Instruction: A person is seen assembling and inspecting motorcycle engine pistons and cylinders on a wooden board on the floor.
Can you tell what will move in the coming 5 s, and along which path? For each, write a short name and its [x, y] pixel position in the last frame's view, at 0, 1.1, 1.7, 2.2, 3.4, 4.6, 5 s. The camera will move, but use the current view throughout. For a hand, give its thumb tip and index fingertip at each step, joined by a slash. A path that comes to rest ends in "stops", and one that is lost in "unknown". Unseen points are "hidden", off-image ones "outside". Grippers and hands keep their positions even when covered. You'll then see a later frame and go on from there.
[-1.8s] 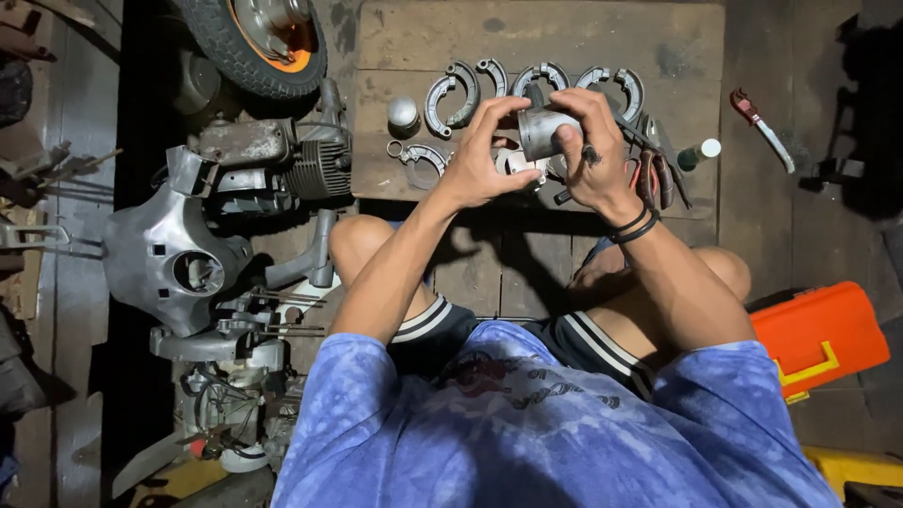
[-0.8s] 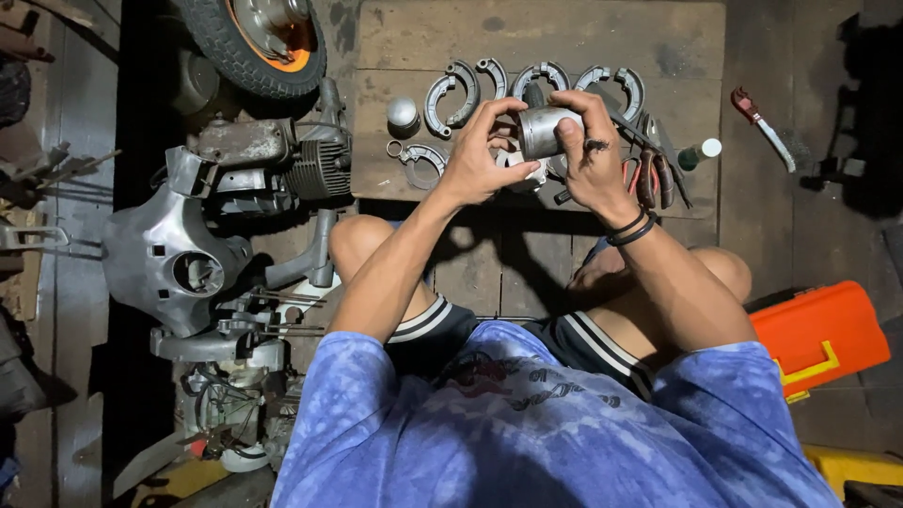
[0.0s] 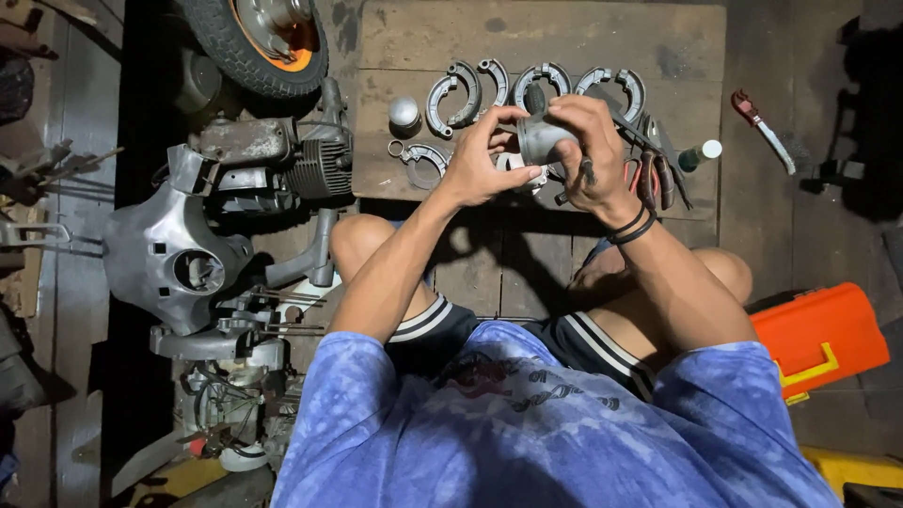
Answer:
slim dark metal hand tool: [587, 168] [575, 209] [591, 148] [587, 161] [592, 159] stops
left hand: [531, 173]/[524, 116] [526, 180]/[533, 135] [523, 164]/[516, 106] stops
right hand: [557, 138]/[552, 109] [548, 182]/[535, 145] [559, 128]/[556, 90] [556, 139]/[554, 96] [556, 136]/[553, 95] [561, 132]/[561, 93] [561, 134]/[561, 95]

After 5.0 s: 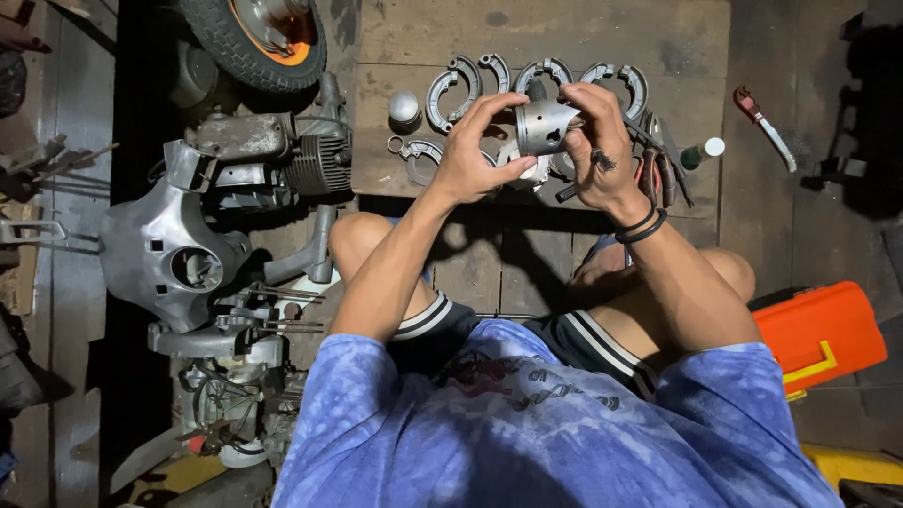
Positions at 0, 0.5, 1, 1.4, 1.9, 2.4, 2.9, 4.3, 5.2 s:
slim dark metal hand tool: [600, 158] [602, 156] [599, 168] [596, 181] [593, 181] [595, 174] [588, 183] [592, 185] [598, 153]
right hand: [566, 130]/[567, 90] [569, 129]/[568, 87] [569, 141]/[567, 97] [566, 150]/[568, 109] [563, 150]/[565, 110] [565, 143]/[564, 101] [561, 154]/[563, 113] [568, 154]/[570, 113] [571, 123]/[567, 91]

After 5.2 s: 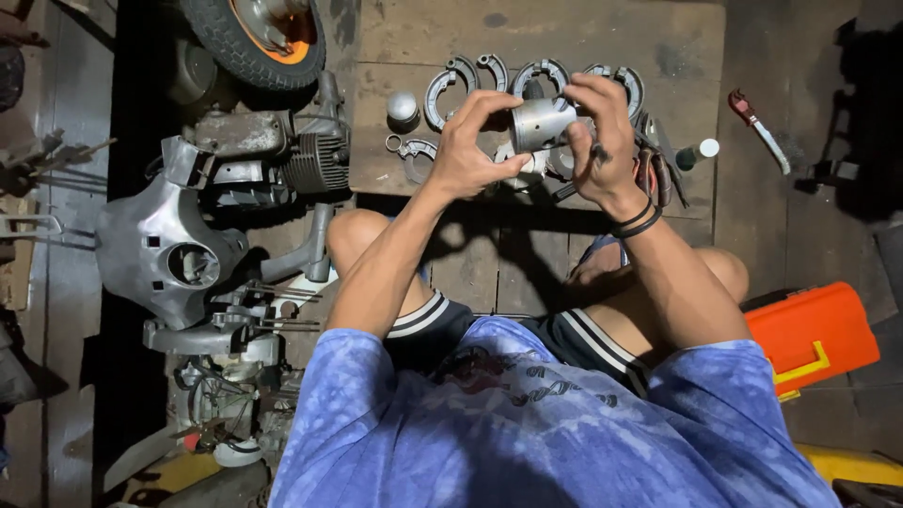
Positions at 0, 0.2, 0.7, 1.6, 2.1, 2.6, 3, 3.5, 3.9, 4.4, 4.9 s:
silver engine piston with side holes: [542, 123] [529, 106] [520, 98] [525, 115] [518, 111] [515, 112] [514, 117] [520, 120] [518, 123] [522, 119] [485, 103]
slim dark metal hand tool: [597, 151] [614, 129] [595, 96] [594, 82] [595, 87] [584, 86] [570, 90] [576, 99] [577, 93] [600, 67] [595, 76]
left hand: [523, 159]/[517, 104] [516, 143]/[503, 91] [513, 129]/[491, 82] [519, 145]/[504, 100] [516, 141]/[496, 96] [513, 140]/[492, 96] [511, 141]/[490, 101] [516, 145]/[498, 102] [512, 147]/[497, 103] [512, 145]/[499, 100] [456, 93]/[481, 80]
right hand: [569, 120]/[566, 88] [596, 98]/[588, 97] [593, 103]/[589, 90] [590, 82]/[606, 84] [585, 86]/[599, 83] [570, 88]/[583, 87] [575, 93]/[585, 83] [565, 98]/[577, 93] [576, 92]/[585, 84] [587, 70]/[600, 64] [602, 86]/[596, 65]

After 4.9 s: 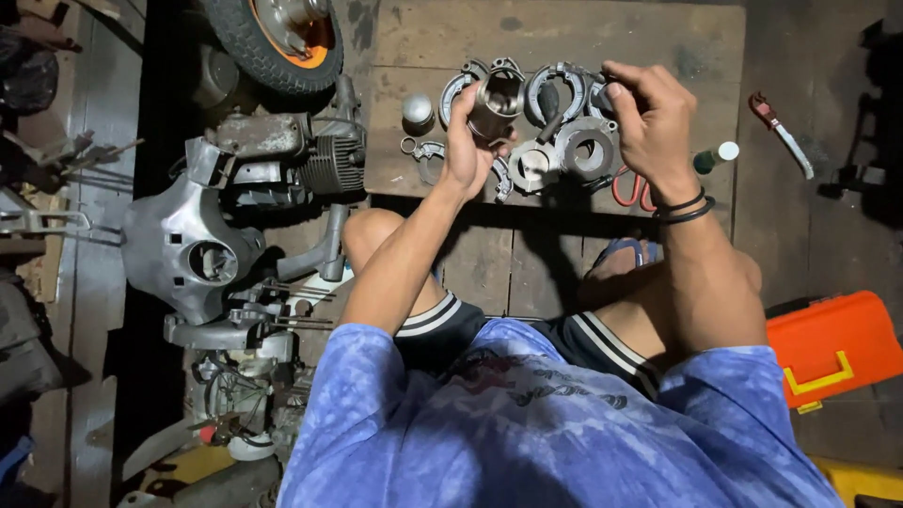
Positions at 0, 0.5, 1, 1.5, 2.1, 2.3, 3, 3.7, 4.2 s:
silver engine piston with side holes: [497, 104] [507, 126] [518, 130] [521, 137] [519, 135] [519, 133] [520, 133] [519, 131] [514, 127]
slim dark metal hand tool: [607, 78] [598, 103] [544, 129] [542, 133] [533, 137] [536, 126] [532, 129] [537, 121] [534, 120]
left hand: [468, 95]/[493, 81] [481, 98]/[515, 110] [494, 105]/[519, 114] [498, 111]/[529, 122] [494, 109]/[521, 126] [496, 107]/[523, 116] [496, 107]/[518, 125] [495, 105]/[522, 111] [490, 102]/[519, 118]
right hand: [614, 87]/[608, 67] [596, 106]/[595, 92] [540, 130]/[546, 126] [530, 133]/[542, 131] [520, 133]/[536, 135] [528, 122]/[542, 120] [525, 129]/[535, 133] [528, 117]/[544, 124] [529, 116]/[538, 121]

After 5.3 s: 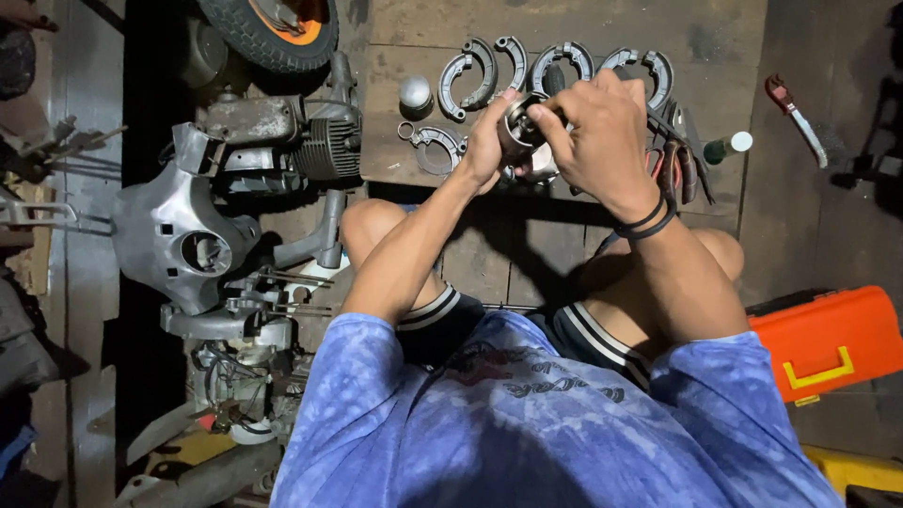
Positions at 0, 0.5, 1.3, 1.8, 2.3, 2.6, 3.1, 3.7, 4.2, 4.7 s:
slim dark metal hand tool: [545, 107] [560, 101] [537, 123] [542, 123] [552, 117] [549, 126] [553, 114] [547, 112] [543, 117] [541, 124]
left hand: [506, 91]/[530, 103] [491, 88]/[529, 99] [483, 80]/[520, 111] [493, 83]/[526, 112] [495, 81]/[530, 110] [491, 80]/[526, 101] [491, 77]/[526, 94] [490, 76]/[522, 91] stops
right hand: [533, 107]/[550, 116] [550, 104]/[550, 95] [528, 123]/[535, 119] [531, 122]/[538, 121] [542, 118]/[548, 118] [531, 122]/[541, 117] [541, 110]/[547, 112] [539, 111]/[542, 114] [534, 115]/[534, 119] [525, 122]/[525, 125]

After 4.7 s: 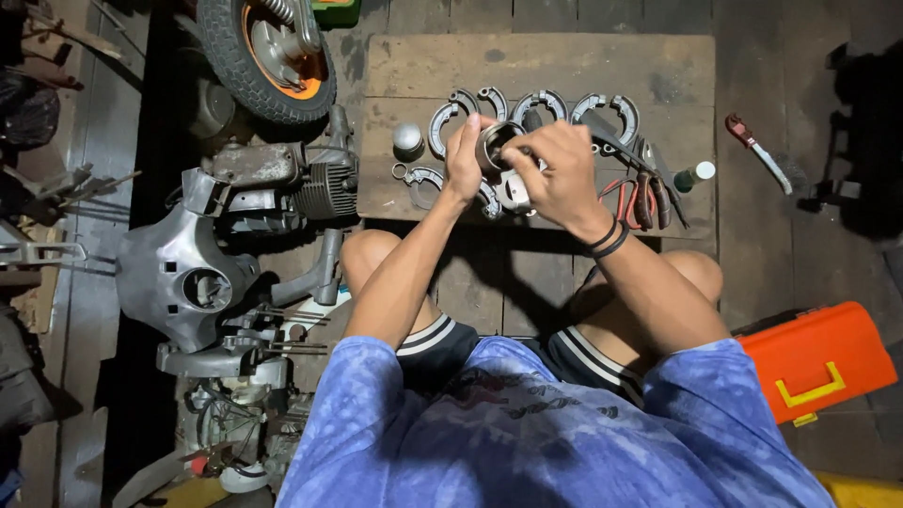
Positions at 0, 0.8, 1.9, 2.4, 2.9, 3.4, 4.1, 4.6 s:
right hand: [504, 149]/[504, 152] [518, 141]/[515, 145] [513, 141]/[513, 144] [505, 150]/[504, 155] [509, 144]/[515, 147] [513, 145]/[509, 150] [520, 142]/[517, 146] [523, 140]/[520, 144]

